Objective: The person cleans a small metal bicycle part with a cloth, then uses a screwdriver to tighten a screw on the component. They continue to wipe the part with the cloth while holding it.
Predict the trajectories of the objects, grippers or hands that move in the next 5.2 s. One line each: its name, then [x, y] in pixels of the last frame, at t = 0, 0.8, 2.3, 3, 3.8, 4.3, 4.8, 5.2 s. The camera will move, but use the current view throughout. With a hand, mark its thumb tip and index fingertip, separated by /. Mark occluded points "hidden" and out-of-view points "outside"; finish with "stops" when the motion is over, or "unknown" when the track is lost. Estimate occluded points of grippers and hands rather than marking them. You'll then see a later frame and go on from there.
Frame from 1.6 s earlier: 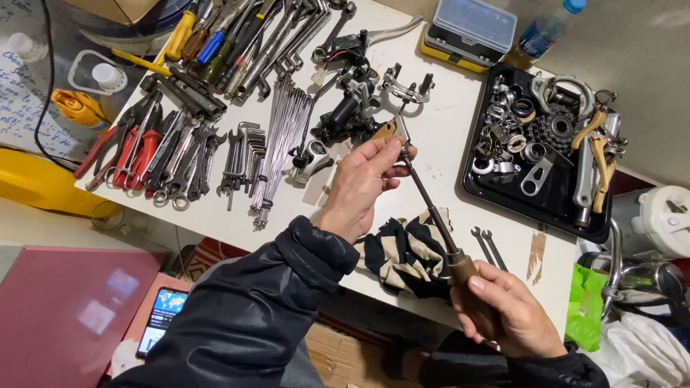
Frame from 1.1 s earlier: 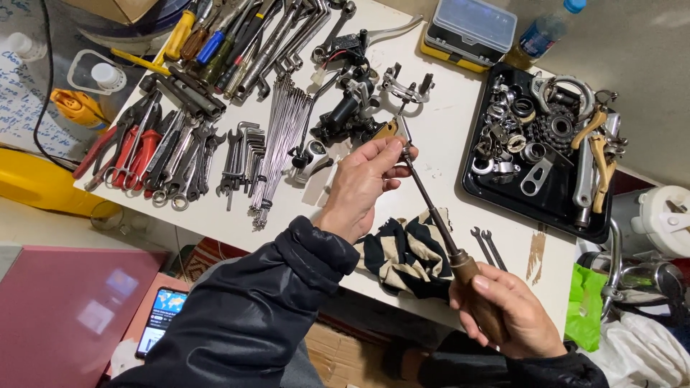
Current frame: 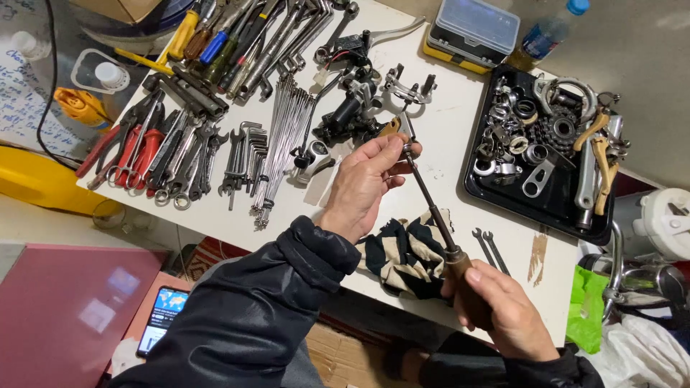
right hand: [466, 272]/[449, 284] [469, 280]/[459, 287] [475, 277]/[454, 284] [452, 288]/[468, 272] [471, 274]/[449, 288] [469, 280]/[441, 277] [470, 276]/[449, 292] [473, 274]/[455, 281]

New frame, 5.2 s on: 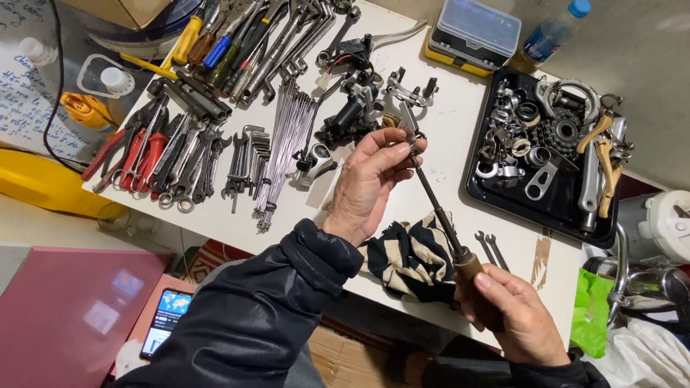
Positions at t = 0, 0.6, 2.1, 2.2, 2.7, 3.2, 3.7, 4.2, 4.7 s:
right hand: [476, 278]/[458, 285] [469, 281]/[461, 273] [468, 280]/[458, 267] [461, 287]/[474, 274] [490, 271]/[454, 285] [483, 280]/[459, 291] [480, 292]/[465, 293] [468, 288]/[467, 290] [466, 291]/[470, 285]

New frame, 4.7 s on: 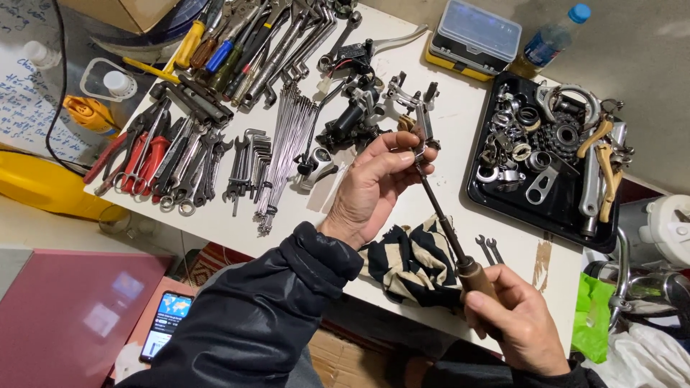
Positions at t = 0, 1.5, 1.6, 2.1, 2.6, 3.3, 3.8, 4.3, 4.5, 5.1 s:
left hand: [408, 157]/[416, 144] [403, 158]/[408, 148] [399, 161]/[407, 149] [394, 166]/[405, 154] [402, 160]/[410, 151] [404, 161]/[410, 152] [401, 163]/[414, 149] [393, 137]/[406, 154] [394, 136]/[423, 134] [403, 138]/[416, 150]
right hand: [467, 296]/[472, 289] [487, 294]/[475, 296] [480, 294]/[477, 298] [486, 295]/[471, 301] [478, 298]/[472, 299] [487, 300]/[478, 301] [490, 300]/[475, 300] [478, 297]/[472, 295] [477, 295]/[470, 293] [487, 292]/[462, 293]

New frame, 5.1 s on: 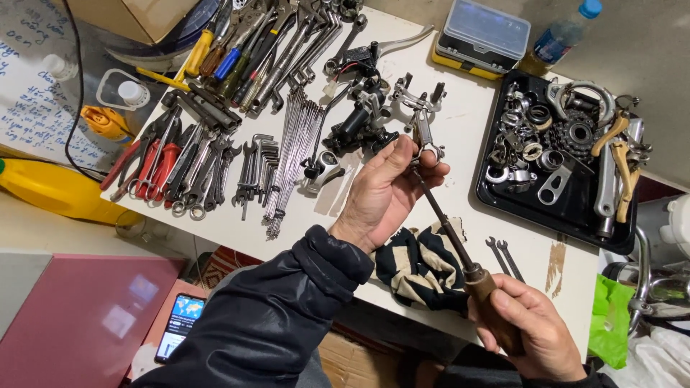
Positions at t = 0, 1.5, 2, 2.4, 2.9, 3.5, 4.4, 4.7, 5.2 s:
wooden-handled screwdriver: [468, 263] [471, 260] [470, 265] [474, 269] [573, 211] [594, 201] [521, 231] [520, 246] [513, 244]
metal brake lever with tan handle: [422, 137] [420, 137] [428, 135] [425, 166] [470, 213] [484, 229] [423, 229] stops
left hand: [405, 141]/[419, 152] [415, 152]/[423, 151] [420, 148]/[426, 149] [415, 154]/[423, 142] [465, 201]/[480, 198] [475, 229]/[484, 216] [449, 216]/[438, 208] [437, 210]/[425, 199] [439, 215]/[429, 191]
right hand: [495, 295]/[470, 295] [473, 292]/[482, 266] [476, 296]/[459, 295] [478, 293]/[465, 306] [482, 249]/[495, 229] [487, 235]/[508, 228] [501, 259]/[508, 256] [514, 265]/[529, 253] [520, 251]/[537, 238]

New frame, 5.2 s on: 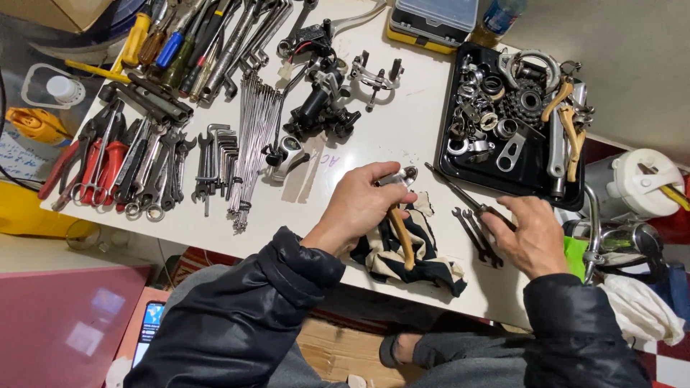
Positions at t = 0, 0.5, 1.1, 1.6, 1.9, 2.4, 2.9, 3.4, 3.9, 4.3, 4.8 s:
wooden-handled screwdriver: [479, 209] [511, 231] [511, 231] [511, 231] [511, 231] [511, 231] hidden hidden hidden hidden hidden
metal brake lever with tan handle: [394, 205] [396, 206] [419, 230] [408, 224] [413, 226] [406, 212] [403, 208] [407, 213] [404, 203] [407, 210] [406, 216]
black and cream striped cloth: [411, 248] [410, 242] [432, 179] [448, 205] [417, 194] [437, 215] [449, 215] [453, 229] [446, 229] [439, 234] [434, 225]
left hand: [406, 187]/[395, 165] [402, 189]/[393, 166] [436, 235]/[425, 193] [417, 222]/[412, 193] [432, 230]/[416, 200] [411, 211]/[410, 177] [422, 212]/[411, 176] [430, 225]/[425, 200] [432, 208]/[435, 196] [431, 193]/[431, 203] [428, 187]/[420, 192]
right hand: [486, 217]/[501, 203] [414, 254]/[411, 242] [431, 202]/[435, 187] [479, 169]/[475, 169] [425, 197]/[423, 185] [454, 181]/[450, 172] [474, 174]/[472, 174] [453, 185]/[443, 184] [473, 183]/[463, 177] [456, 192]/[443, 190] [450, 200]/[456, 195]

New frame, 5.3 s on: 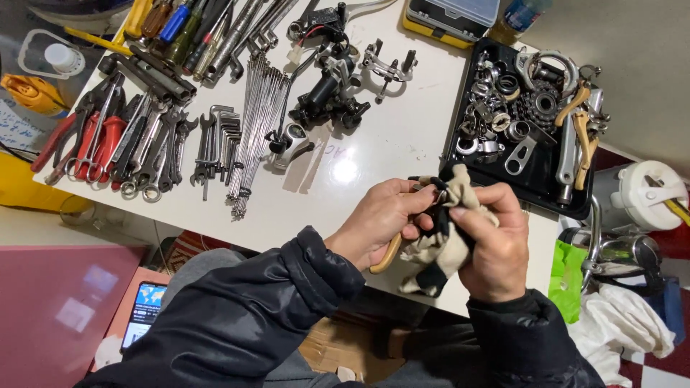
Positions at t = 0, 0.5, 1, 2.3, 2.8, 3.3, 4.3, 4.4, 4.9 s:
metal brake lever with tan handle: [412, 219] [411, 214] [416, 201] [393, 223] [400, 255] [399, 207] [422, 234] [425, 237] [421, 240]
black and cream striped cloth: [446, 232] [441, 229] [445, 209] [419, 252] [427, 263] [447, 240] [432, 276] [425, 284] [429, 281]
left hand: [434, 189]/[428, 196] [435, 185]/[434, 191] [432, 171]/[445, 184] [416, 186]/[421, 193] [426, 214]/[428, 199] [416, 180]/[421, 183] [439, 199]/[431, 192] [442, 204]/[436, 200] [439, 208]/[443, 201]
right hand: [456, 209]/[466, 201] [450, 209]/[459, 190] [462, 194]/[471, 172] [434, 199]/[434, 217] [446, 203]/[451, 212] [461, 200]/[476, 206] [450, 232]/[440, 212] [452, 229]/[442, 215] [450, 228]/[441, 208]

